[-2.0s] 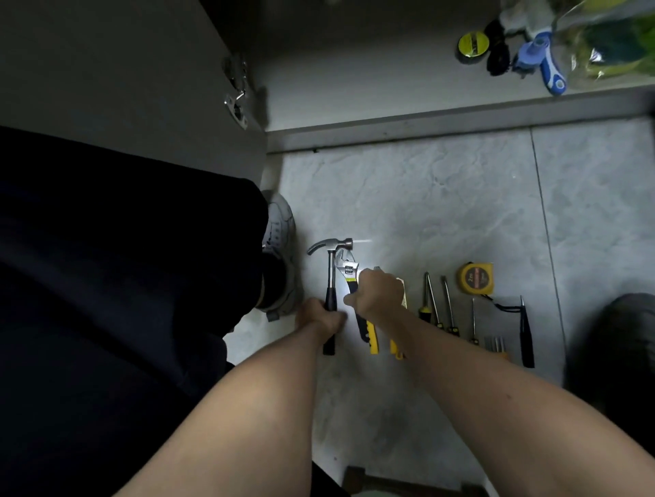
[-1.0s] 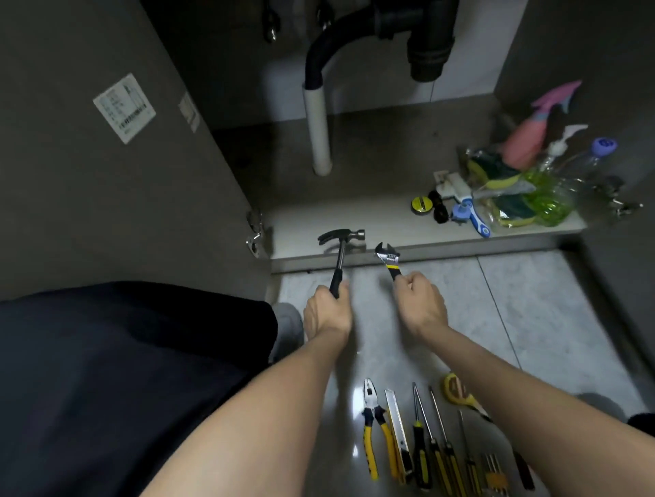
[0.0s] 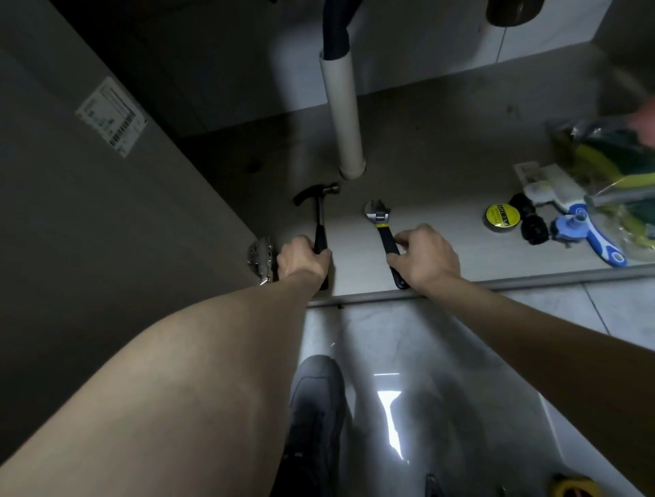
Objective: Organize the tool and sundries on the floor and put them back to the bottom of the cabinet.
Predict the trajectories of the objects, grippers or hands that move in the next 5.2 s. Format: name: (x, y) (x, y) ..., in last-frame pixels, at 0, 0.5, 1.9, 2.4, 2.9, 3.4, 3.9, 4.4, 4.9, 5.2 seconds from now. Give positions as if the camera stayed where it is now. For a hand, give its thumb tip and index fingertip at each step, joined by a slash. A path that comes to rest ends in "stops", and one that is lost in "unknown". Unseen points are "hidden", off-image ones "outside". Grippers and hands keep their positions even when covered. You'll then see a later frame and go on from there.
claw hammer with black handle: (320, 234) (312, 234) (307, 226) stops
adjustable wrench: (388, 242) (384, 244) (325, 224) stops
yellow-handled pliers: outside outside outside outside outside outside (420, 454) (368, 243) (355, 238) (352, 239)
yellow utility knife: outside outside outside outside outside outside (514, 471) (453, 242) (408, 240) (390, 241)
left hand: (327, 251)/(314, 252) (319, 253)/(307, 257) (339, 312)/(334, 291) outside outside outside (443, 480)/(406, 459) (390, 243)/(365, 247) (375, 236)/(351, 234) (370, 237)/(347, 236)
right hand: (394, 253)/(393, 247) (395, 266)/(395, 262) (409, 295)/(405, 296) outside outside outside outside (450, 252)/(468, 254) (401, 248)/(417, 236) (382, 257)/(393, 238)

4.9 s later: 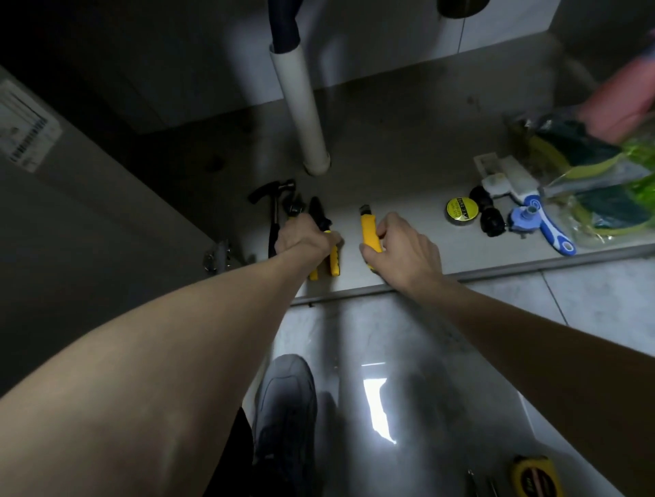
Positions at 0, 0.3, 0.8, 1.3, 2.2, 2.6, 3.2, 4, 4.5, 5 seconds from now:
yellow utility knife: (370, 237) (352, 239) (338, 242) (347, 254) stops
screwdriver with thick black and yellow grip: outside outside outside outside outside outside (401, 445) (367, 235) (361, 238) (357, 238)
medium yellow and black screwdriver: outside outside outside outside outside outside (476, 483) (426, 230) (405, 235) (391, 234)
left hand: (340, 234)/(317, 232) (334, 234)/(312, 235) (308, 248)/(301, 237) (394, 373)/(391, 375) outside outside (411, 466)/(394, 471) (372, 235)/(357, 230) (368, 235)/(352, 238) (361, 233)/(351, 236)
right hand: (364, 245)/(380, 232) (346, 255)/(357, 235) (334, 249)/(344, 239) (450, 395)/(448, 402) outside outside outside (429, 233)/(441, 245) (404, 243)/(422, 241) (392, 246)/(403, 237)

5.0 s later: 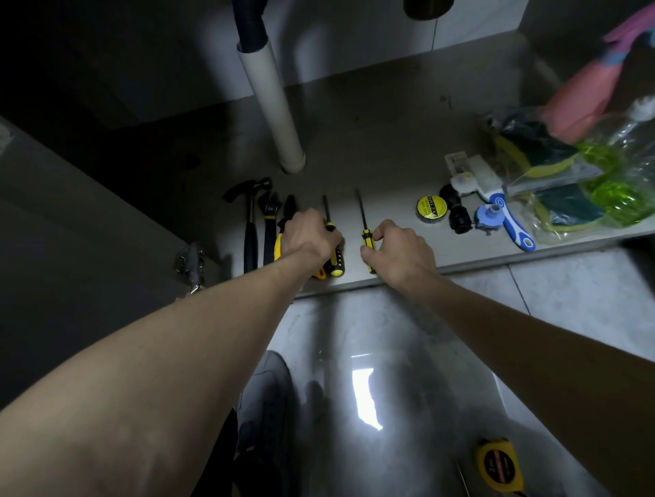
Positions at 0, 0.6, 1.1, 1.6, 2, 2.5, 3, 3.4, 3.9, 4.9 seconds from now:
long yellow and black screwdriver: outside outside outside outside outside (439, 426) (376, 233) (364, 231) (360, 229) (358, 231)
medium yellow and black screwdriver: (366, 232) (347, 229) (342, 225) stops
small yellow and black screwdriver: outside outside outside outside outside (502, 466) (425, 236) (396, 232) (397, 233) (377, 235)
left hand: (335, 232)/(325, 236) (301, 260)/(300, 267) (397, 416)/(388, 420) outside outside (428, 419)/(416, 423) (376, 233)/(363, 233) (370, 232)/(355, 231) (363, 232)/(350, 229) (352, 299)/(354, 304)
right hand: (365, 244)/(376, 235) (345, 239)/(357, 235) (465, 403)/(469, 416) outside outside (492, 448)/(503, 464) (424, 236)/(426, 242) (390, 232)/(405, 224) (395, 239)/(401, 230) (412, 269)/(408, 267)

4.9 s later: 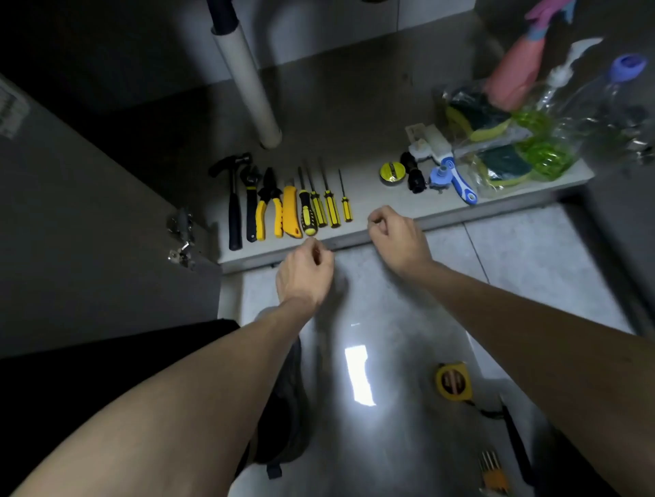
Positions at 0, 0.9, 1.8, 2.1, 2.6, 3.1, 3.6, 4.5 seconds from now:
yellow tape measure: (453, 382) (460, 387) (415, 330) (371, 193) (339, 141) (364, 154) (360, 155) (363, 163)
hex key set in orange holder: (494, 475) hidden (458, 402) (418, 255) (392, 201) (376, 206) (366, 210) (365, 208)
left hand: (323, 249)/(325, 254) (457, 406)/(457, 380) (425, 349)/(422, 313) (372, 210)/(373, 176) (340, 160)/(339, 136) (365, 167)/(368, 136) (362, 163)/(361, 141) (408, 282)/(403, 290)
right hand: (374, 224)/(372, 223) (491, 482)/(493, 458) (454, 387)/(463, 391) (419, 239)/(418, 243) (399, 183)/(394, 189) (382, 196)/(385, 185) (365, 214)/(365, 194) (491, 391)/(498, 392)

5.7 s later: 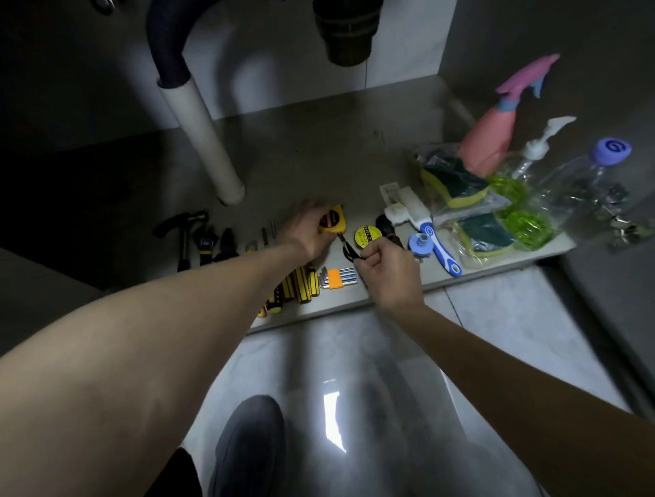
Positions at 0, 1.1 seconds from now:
left hand: (332, 232)/(329, 204) (331, 253)/(338, 253)
right hand: (356, 260)/(363, 259) (366, 272)/(377, 281)

